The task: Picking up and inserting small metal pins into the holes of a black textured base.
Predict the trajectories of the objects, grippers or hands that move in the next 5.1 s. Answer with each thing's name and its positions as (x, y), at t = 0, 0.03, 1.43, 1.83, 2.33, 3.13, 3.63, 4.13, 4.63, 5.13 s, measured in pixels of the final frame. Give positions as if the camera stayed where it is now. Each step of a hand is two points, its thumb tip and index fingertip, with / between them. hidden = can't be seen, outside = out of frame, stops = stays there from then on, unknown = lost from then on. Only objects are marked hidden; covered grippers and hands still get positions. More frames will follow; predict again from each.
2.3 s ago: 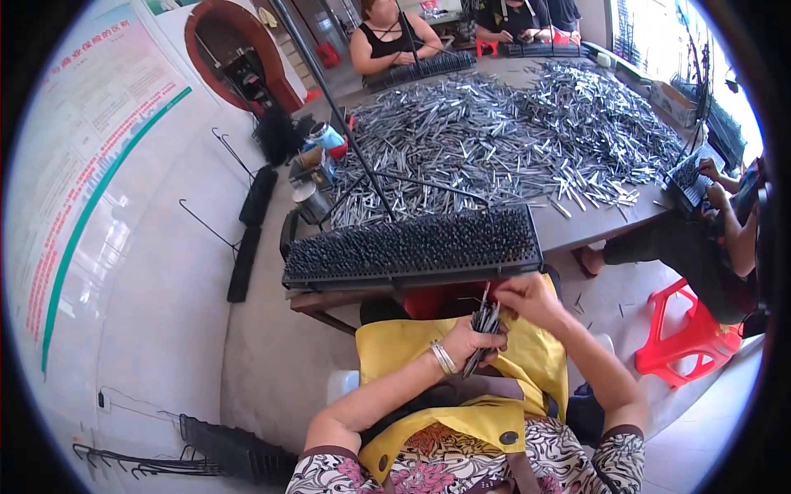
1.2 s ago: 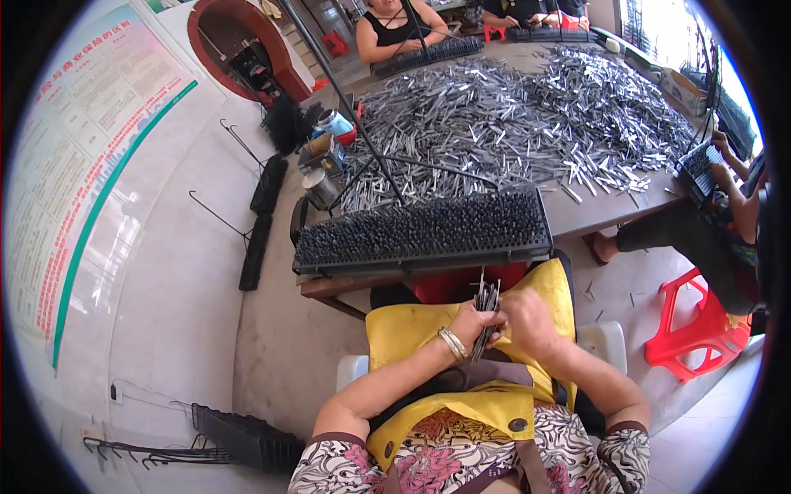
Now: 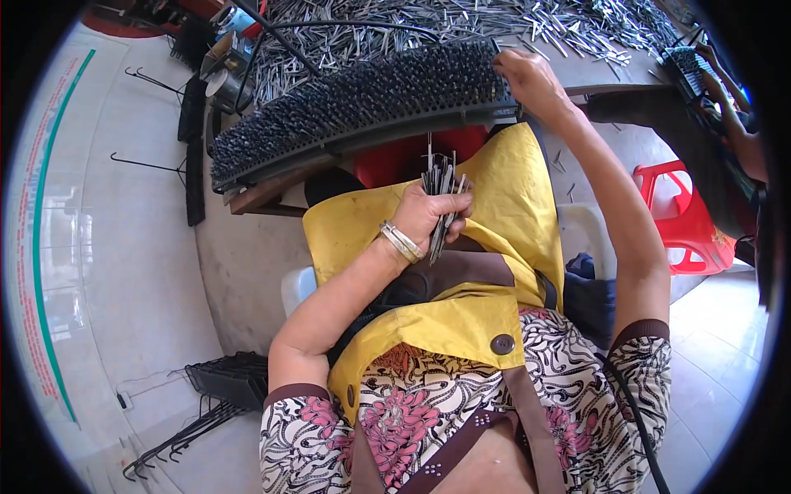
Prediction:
bundle of metal pins: (441, 204) (441, 202) (454, 210) (455, 215) (450, 211) (451, 211) (459, 216) (449, 210) (448, 209) (432, 197)
single metal pin: hidden hidden (482, 178) (523, 91) (501, 66) hidden hidden hidden hidden hidden
single metal pin: (430, 151) (429, 148) (454, 154) (453, 158) (448, 153) (448, 154) (465, 161) (535, 82) hidden hidden
left hand: (470, 198)/(468, 188) (469, 197)/(467, 187) (485, 215)/(481, 209) (485, 216)/(482, 207) (482, 210)/(478, 203) (482, 210)/(480, 203) (489, 226)/(488, 216) (478, 208)/(477, 208) (477, 207)/(478, 205) (452, 183)/(454, 180)
right hand: (503, 64)/(502, 60) (502, 65)/(501, 61) (492, 158)/(489, 158) (534, 80)/(535, 72) (505, 67)/(507, 60) (504, 78)/(505, 72) (479, 139)/(471, 139) (546, 69)/(547, 67) (514, 81)/(515, 73) (529, 123)/(534, 113)

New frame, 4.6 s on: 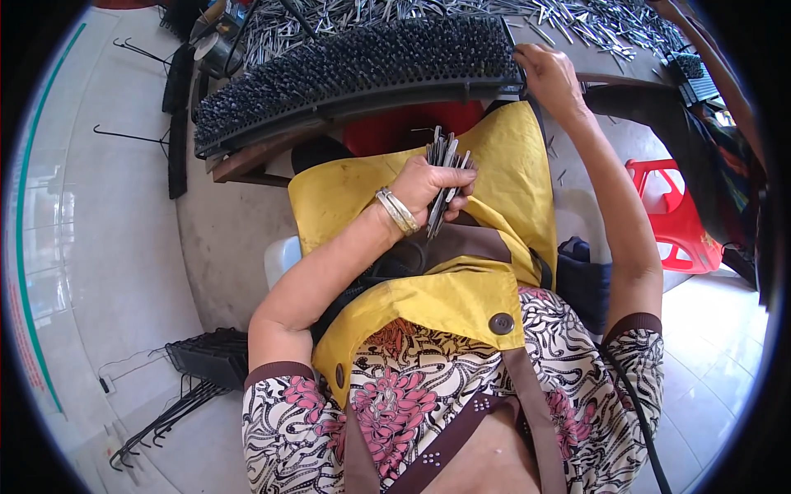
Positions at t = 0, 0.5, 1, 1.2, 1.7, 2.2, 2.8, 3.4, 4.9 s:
black textured rack with hook rod: (356, 74) (356, 74) (356, 74) (356, 74) (356, 74) (356, 74) (345, 73) (370, 70) (386, 71)
bundle of metal pins: (444, 177) (427, 163) (219, 51) (211, 24) (263, 3) hidden hidden hidden hidden
left hand: (474, 176)/(475, 175) (450, 149)/(451, 147) (226, 20)/(231, 29) (224, 1)/(225, 7) outside (318, 13)/(300, 17) (258, 22)/(283, 13) (273, 17)/(278, 18) (285, 16)/(291, 22)
right hand: (517, 56)/(518, 50) (530, 99)/(535, 89) (579, 206)/(586, 191) (579, 206)/(589, 191) (588, 220)/(591, 218) (601, 235)/(599, 237) (592, 291)/(597, 288) (550, 209)/(554, 195) (481, 222)/(494, 203)

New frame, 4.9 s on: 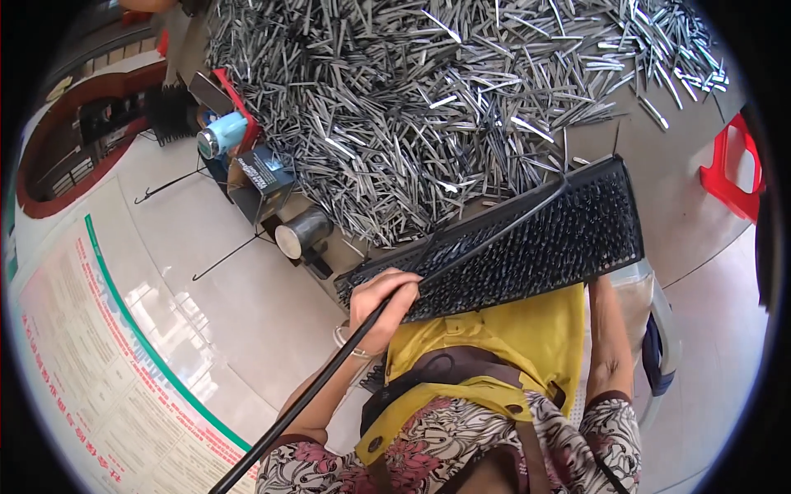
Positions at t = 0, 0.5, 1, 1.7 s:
black textured rack with hook rod: (507, 245) (497, 252) (465, 290) (431, 342)
left hand: (403, 291)/(410, 285) (399, 289)/(401, 286) (396, 353)/(397, 341) (392, 398)/(390, 389)
right hand: (595, 282)/(604, 267) (610, 249)/(607, 242) (665, 246)/(657, 242) (451, 240)/(450, 228)

